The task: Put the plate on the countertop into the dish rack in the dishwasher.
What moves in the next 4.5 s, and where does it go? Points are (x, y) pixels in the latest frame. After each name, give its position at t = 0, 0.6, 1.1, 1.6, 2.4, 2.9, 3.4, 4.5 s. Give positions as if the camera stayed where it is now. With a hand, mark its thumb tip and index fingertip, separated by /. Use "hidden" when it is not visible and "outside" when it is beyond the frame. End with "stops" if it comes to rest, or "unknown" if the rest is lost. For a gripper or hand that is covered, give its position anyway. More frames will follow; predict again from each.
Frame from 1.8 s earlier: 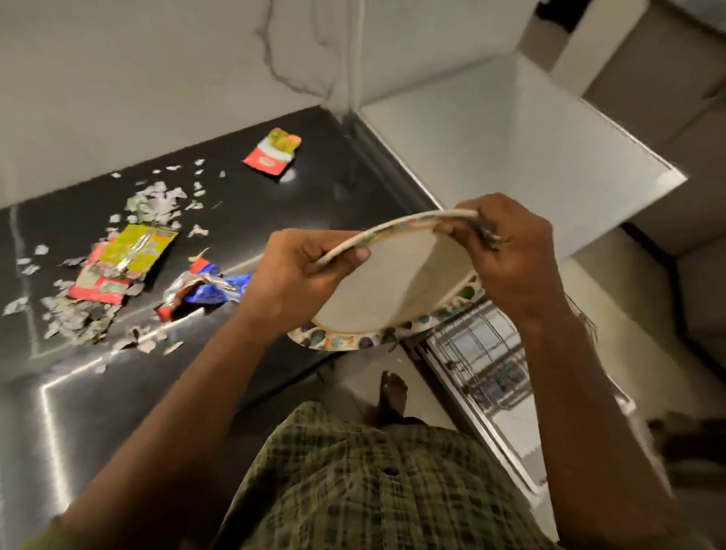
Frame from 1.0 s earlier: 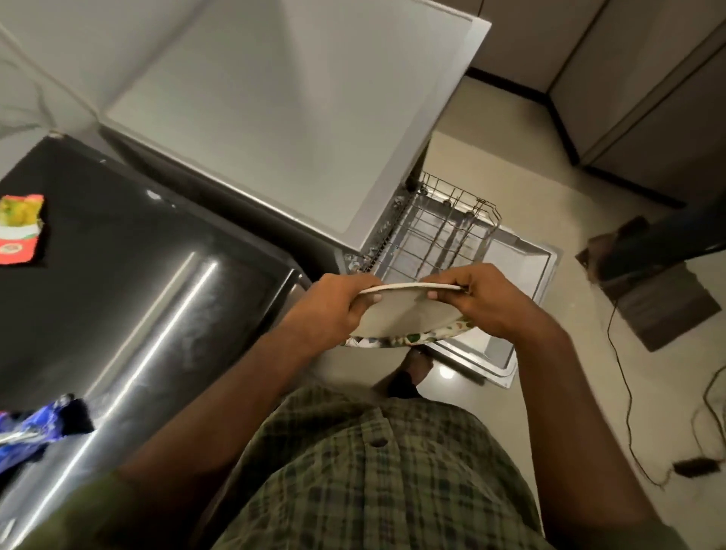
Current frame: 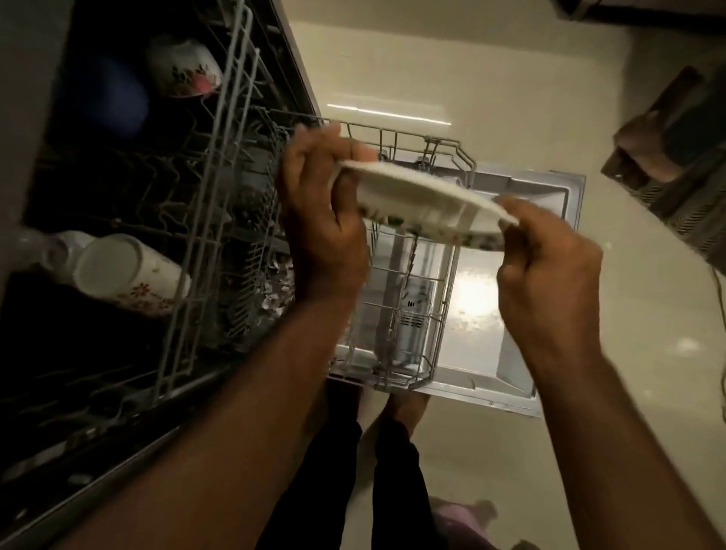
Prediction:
white plate with multicolored rim: (422, 205) (423, 132) (402, 128) (392, 128) (392, 128) (392, 128) hidden hidden
left hand: (346, 166)/(360, 143) (368, 93)/(385, 81) (347, 173)/(341, 98) (373, 381)/(358, 296) unknown
right hand: (513, 230)/(494, 196) (500, 150)/(477, 124) (480, 198)/(483, 169) (409, 363)/(408, 281) unknown

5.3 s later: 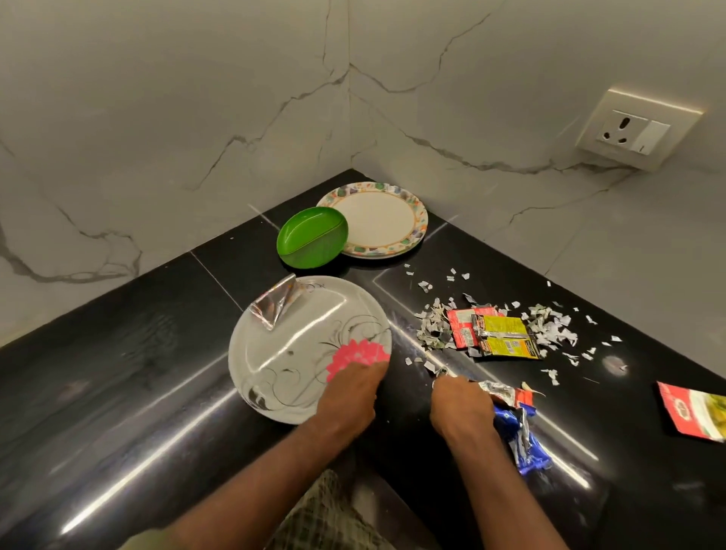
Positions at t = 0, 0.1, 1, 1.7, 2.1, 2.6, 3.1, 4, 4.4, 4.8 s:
white plate with pink flowers: (310, 348) (331, 359) (367, 356) (366, 359) (365, 355) (352, 357) (378, 322) (437, 310) (462, 360) (491, 368)
silver foil wrapper: (272, 302) (293, 310) (369, 299) (373, 301) (375, 297) (373, 297) (417, 300) hidden hidden hidden
left hand: (369, 392)/(385, 357) (394, 408)/(408, 379) (396, 427)/(415, 417) (314, 385)/(282, 359) (306, 364)/(288, 361) (286, 346)/(280, 353) (337, 292)/(333, 295) (448, 323)/(427, 287) (436, 383)/(451, 359) (450, 360)/(464, 345)
right hand: (449, 398)/(446, 388) (450, 399)/(448, 388) (455, 416)/(454, 406) (447, 418)/(449, 410) (445, 413)/(445, 404) (439, 417)/(446, 411) (399, 415)/(448, 349) (464, 394)/(467, 340) (498, 442)/(491, 395) (530, 464)/(522, 406)

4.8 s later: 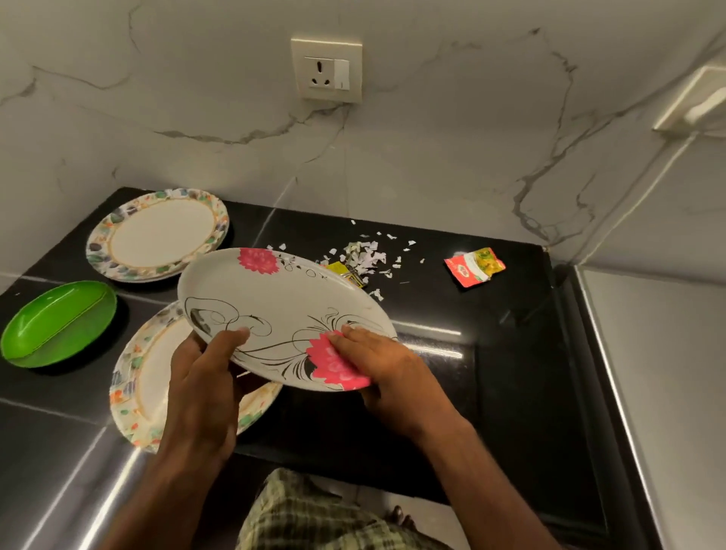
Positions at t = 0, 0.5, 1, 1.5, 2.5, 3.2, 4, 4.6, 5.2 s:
white plate with pink flowers: (286, 319) (355, 324) (559, 498) outside outside outside outside stops
left hand: (239, 333)/(247, 313) (302, 328)/(309, 313) (524, 447)/(556, 445) outside outside outside outside outside outside
right hand: (354, 374)/(332, 333) (359, 448)/(386, 373) (610, 516)/outside outside outside outside outside outside outside

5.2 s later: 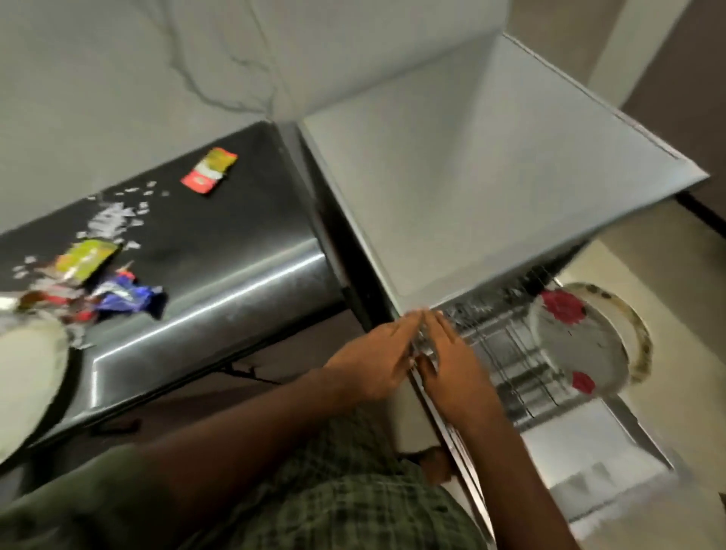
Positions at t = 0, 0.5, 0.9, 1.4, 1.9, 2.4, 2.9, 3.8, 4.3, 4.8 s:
white plate with multicolored rim: (20, 380) (20, 380) (20, 380) (20, 380) (20, 380) (12, 388) (13, 396) outside (53, 240) (67, 264)
left hand: (413, 355)/(416, 303) (230, 360)/(219, 317) (141, 402)/(119, 362) (145, 408)/(117, 367) (55, 399)/(62, 397) (31, 416)/(72, 414) (12, 439)/(15, 427) outside outside outside
right hand: (420, 351)/(425, 305) (278, 356)/(271, 318) (160, 382)/(152, 345) (137, 378)/(151, 348) (130, 379)/(146, 354) (134, 377)/(136, 347) (133, 380)/(143, 354) outside (57, 204)/(23, 186) (80, 255)/(37, 233)

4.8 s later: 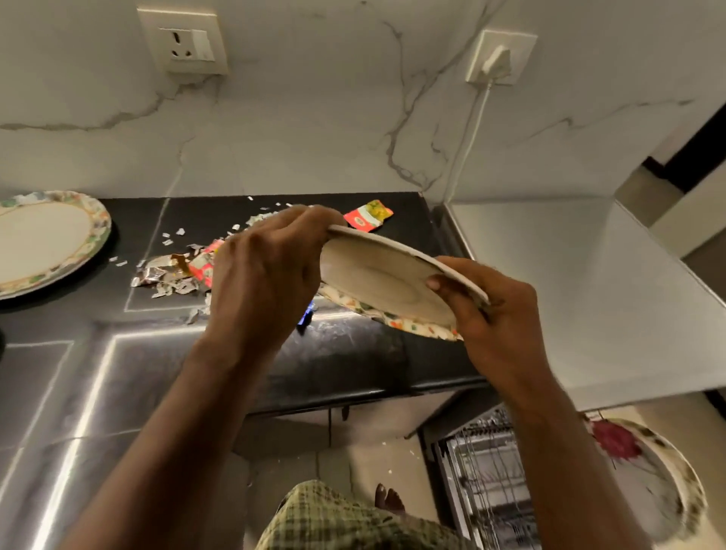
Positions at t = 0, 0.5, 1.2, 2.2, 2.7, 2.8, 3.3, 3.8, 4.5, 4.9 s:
white plate with multicolored rim: (391, 284) (527, 351) outside (621, 518) (644, 486) (642, 484) (612, 486) (612, 473) stops
left hand: (323, 228)/(342, 221) (484, 281)/(485, 287) (713, 401)/(716, 404) (622, 483)/(637, 491) unknown
right hand: (433, 285)/(428, 260) (585, 342)/(584, 330) outside outside/(648, 533) (683, 526)/(670, 511) (682, 525)/(670, 510) (646, 530)/(649, 512) (608, 549)/(630, 549) (578, 496)/(605, 470) (611, 472)/(629, 435)

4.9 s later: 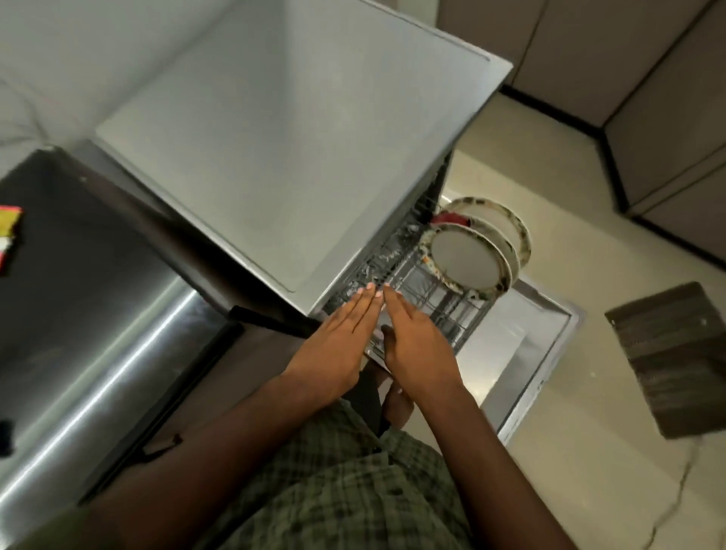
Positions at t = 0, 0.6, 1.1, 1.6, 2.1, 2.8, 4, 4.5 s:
white plate with multicolored rim: hidden outside outside outside outside outside outside (12, 391)
left hand: (352, 342)/(374, 287) (166, 394)/(133, 348) outside outside outside outside outside outside
right hand: (388, 326)/(388, 277) (221, 363)/(193, 333) (102, 477)/(81, 447) outside outside outside outside outside

